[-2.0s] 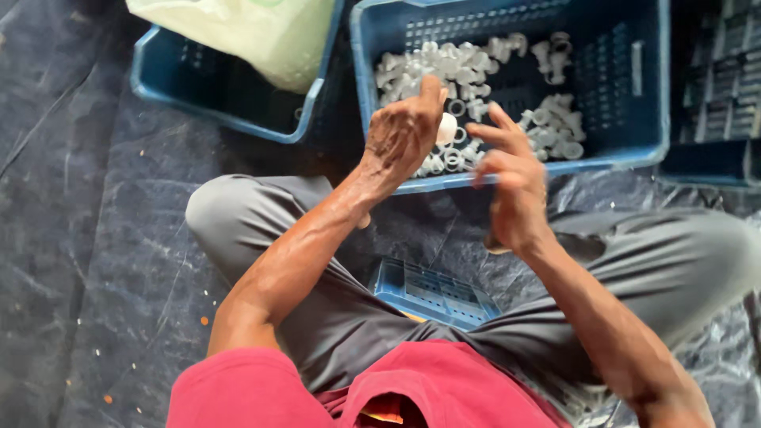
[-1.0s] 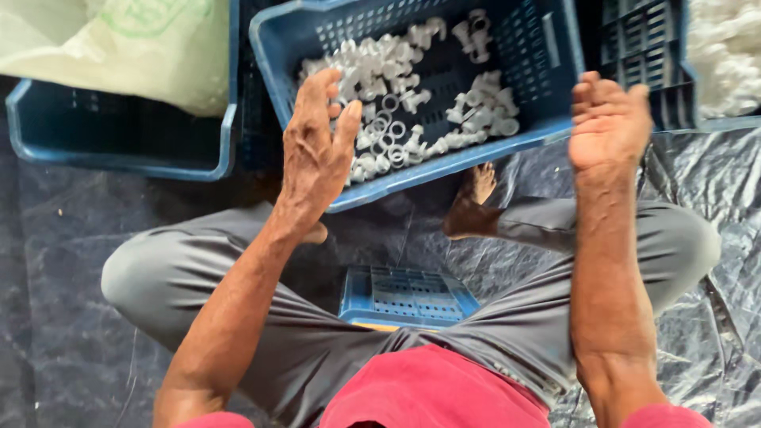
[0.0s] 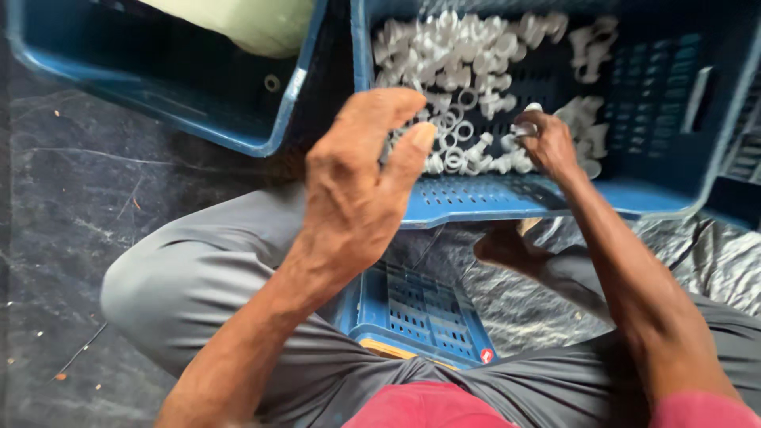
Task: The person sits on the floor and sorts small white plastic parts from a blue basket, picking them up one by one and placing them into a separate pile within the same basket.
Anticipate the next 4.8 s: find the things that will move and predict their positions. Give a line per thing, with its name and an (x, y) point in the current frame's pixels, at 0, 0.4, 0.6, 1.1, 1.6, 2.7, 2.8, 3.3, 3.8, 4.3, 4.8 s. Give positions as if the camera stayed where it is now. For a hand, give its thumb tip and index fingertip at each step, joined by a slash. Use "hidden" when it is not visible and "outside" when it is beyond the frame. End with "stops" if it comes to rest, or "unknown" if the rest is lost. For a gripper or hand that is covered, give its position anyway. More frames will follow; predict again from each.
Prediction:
white plastic tap fitting: (529, 119) (524, 250) (514, 239) (517, 238) (517, 238) (558, 197) outside hidden hidden hidden hidden
white plastic tap fitting: hidden hidden hidden hidden hidden hidden hidden hidden hidden (516, 145) (520, 235)
left hand: (422, 133)/(411, 106) (511, 254)/(520, 210) (513, 252)/(494, 231) (515, 239)/(488, 241) (509, 210)/(494, 207) (518, 215)/(502, 156) (505, 198)/(484, 140) (498, 159)/(482, 115) (436, 123)/(416, 87) (480, 192)/(476, 141) (518, 260)/(505, 236)
right hand: (513, 131)/(512, 111) (540, 250)/(512, 220) (545, 234)/(503, 232) (545, 223)/(515, 236) (545, 292)/(534, 235) (577, 209)/(567, 201) outside/(747, 187) (610, 141)/(606, 137) (518, 125)/(528, 120) (529, 135)/(509, 145) (573, 213)/(540, 214)

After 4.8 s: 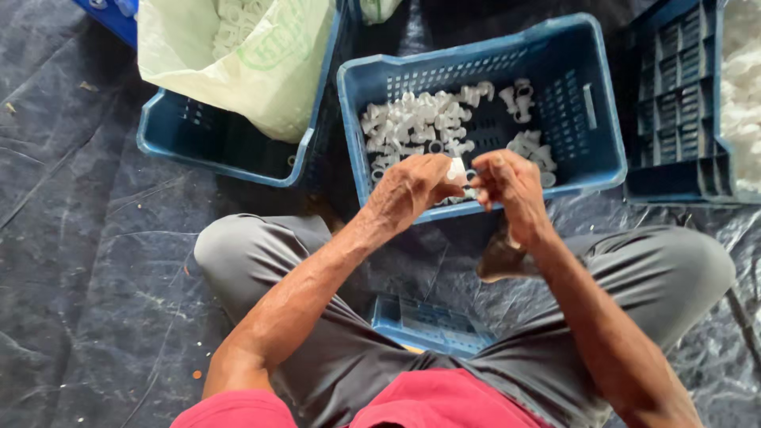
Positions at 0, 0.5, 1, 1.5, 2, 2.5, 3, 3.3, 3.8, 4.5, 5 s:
white plastic tap fitting: (455, 171) (457, 172) (446, 166) (435, 166) (429, 166) (429, 167) (439, 176) (425, 169) (459, 194) hidden hidden
left hand: (461, 191)/(446, 174) (456, 180)/(441, 174) (452, 160)/(428, 165) (442, 155)/(417, 164) (435, 154)/(412, 165) (435, 157)/(413, 168) (441, 162)/(419, 172) (433, 152)/(411, 167) (468, 184)/(461, 154) (432, 123)/(421, 106) (369, 91)/(360, 85)
right hand: (491, 156)/(476, 169) (463, 167)/(460, 164) (509, 178)/(486, 193) (519, 198)/(482, 195) (505, 185)/(467, 182) (490, 186)/(458, 160) (474, 180)/(453, 157) (502, 182)/(474, 200) (456, 202)/(449, 187) (580, 135)/(572, 139) (470, 189)/(480, 176)

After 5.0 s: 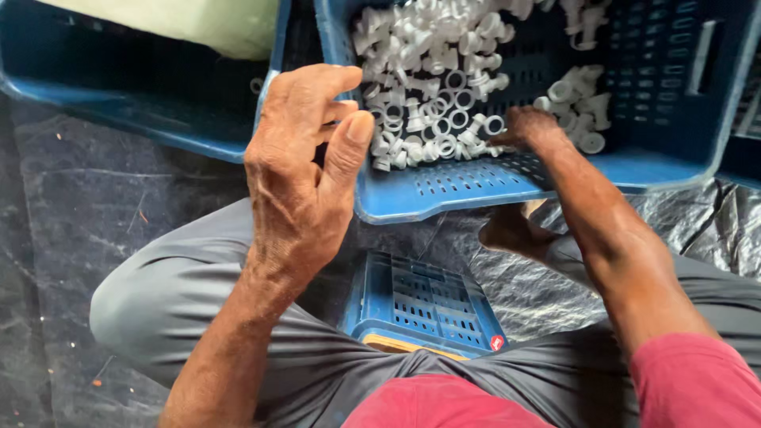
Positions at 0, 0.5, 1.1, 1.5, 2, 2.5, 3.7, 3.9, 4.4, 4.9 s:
white plastic tap fitting: hidden (537, 124) (499, 228) (497, 223) (487, 221) (479, 222) hidden hidden hidden hidden
left hand: (372, 113)/(354, 82) (458, 160)/(450, 161) (491, 231)/(475, 225) (500, 216)/(473, 214) (484, 189)/(461, 196) (482, 190)/(450, 200) (476, 185)/(464, 134) (491, 181)/(479, 142) (390, 125)/(384, 94) (364, 117)/(358, 93)
right hand: (492, 146)/(507, 126) (539, 155)/(551, 138) (526, 211)/(499, 212) (508, 215)/(488, 216) (542, 243)/(529, 219) (576, 277)/(525, 207) outside outside/(707, 140) (500, 136)/(502, 118) (468, 134)/(464, 132)

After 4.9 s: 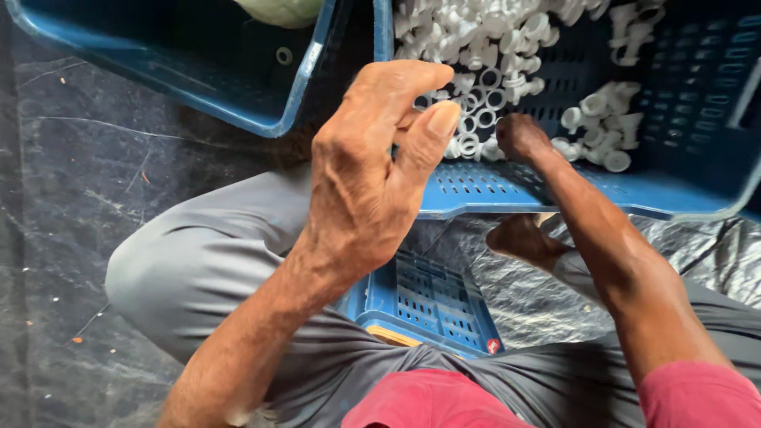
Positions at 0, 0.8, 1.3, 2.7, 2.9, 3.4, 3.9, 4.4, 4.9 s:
white plastic tap fitting: hidden hidden hidden (540, 237) (534, 242) (530, 235) (545, 254) (531, 253) (541, 248)
left hand: (453, 113)/(441, 85) (459, 122)/(445, 90) (465, 127)/(450, 100) (558, 195)/(530, 199) (552, 207)/(509, 207) (548, 200)/(504, 203) (554, 195)/(506, 200) (569, 247)/(531, 218) (568, 239)/(551, 209)
right hand: (494, 135)/(490, 132) (490, 145)/(490, 140) (486, 143)/(487, 122) (544, 305)/(585, 285) (627, 323)/(585, 241) (628, 303)/(585, 227) (595, 340)/(555, 256) (546, 227)/(535, 218) (550, 240)/(541, 230)

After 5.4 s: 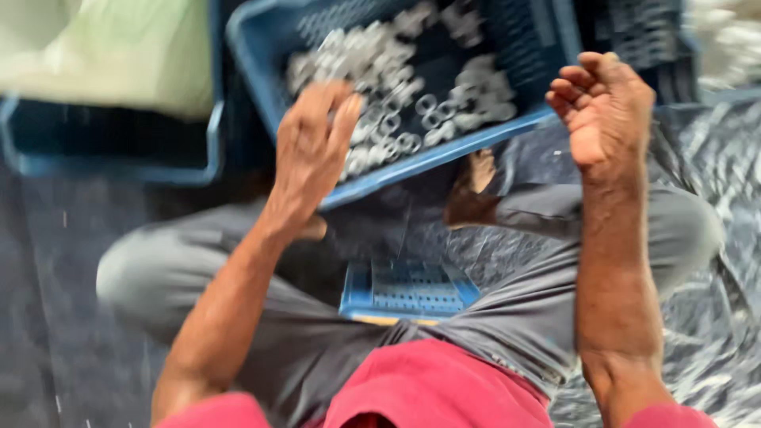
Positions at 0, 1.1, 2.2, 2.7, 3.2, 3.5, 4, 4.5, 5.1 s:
white plastic tap fitting: hidden (375, 122) (385, 146) (377, 135) (371, 148) (370, 145) (359, 149) (341, 136) (382, 150)
left hand: (356, 104)/(348, 92) (221, 77)/(228, 79) (369, 113)/(370, 118) (361, 113)/(363, 114) (368, 115)/(352, 136) (359, 115)/(344, 137) (351, 116)/(338, 137) (327, 103)/(316, 127) (368, 131)/(366, 141)
right hand: (613, 57)/(589, 64) (377, 129)/(378, 123) (376, 170)/(390, 157) (376, 141)/(376, 134) (381, 172)/(365, 142) (399, 126)/(378, 104) (370, 178)/(357, 129) (372, 219)/(359, 188) (382, 153)/(377, 149)

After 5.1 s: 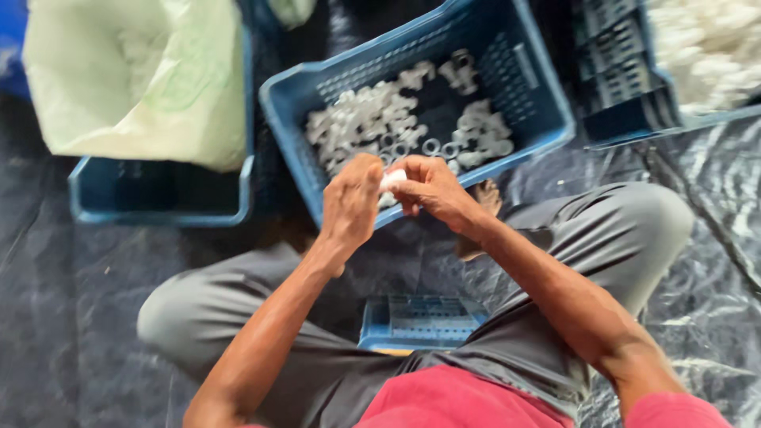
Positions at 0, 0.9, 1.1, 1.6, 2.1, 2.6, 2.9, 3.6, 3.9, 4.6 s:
white plastic tap fitting: hidden hidden hidden hidden (374, 192) (395, 178) (390, 176) (384, 179) (392, 187) hidden
left hand: (379, 164)/(377, 175) (253, 114)/(271, 130) (202, 120)/(229, 116) (207, 124)/(223, 121) (363, 170)/(352, 175) (391, 156)/(371, 172) (374, 142)/(368, 162) (373, 150)/(357, 167) (393, 180)/(378, 175) (323, 123)/(318, 123)
right hand: (392, 185)/(388, 182) (402, 177)/(400, 174) (360, 201)/(351, 187) (348, 203)/(343, 186) (372, 201)/(360, 179) (403, 166)/(396, 185) (395, 192)/(390, 163) (453, 149)/(413, 150) (393, 171)/(388, 186) (496, 112)/(477, 124)

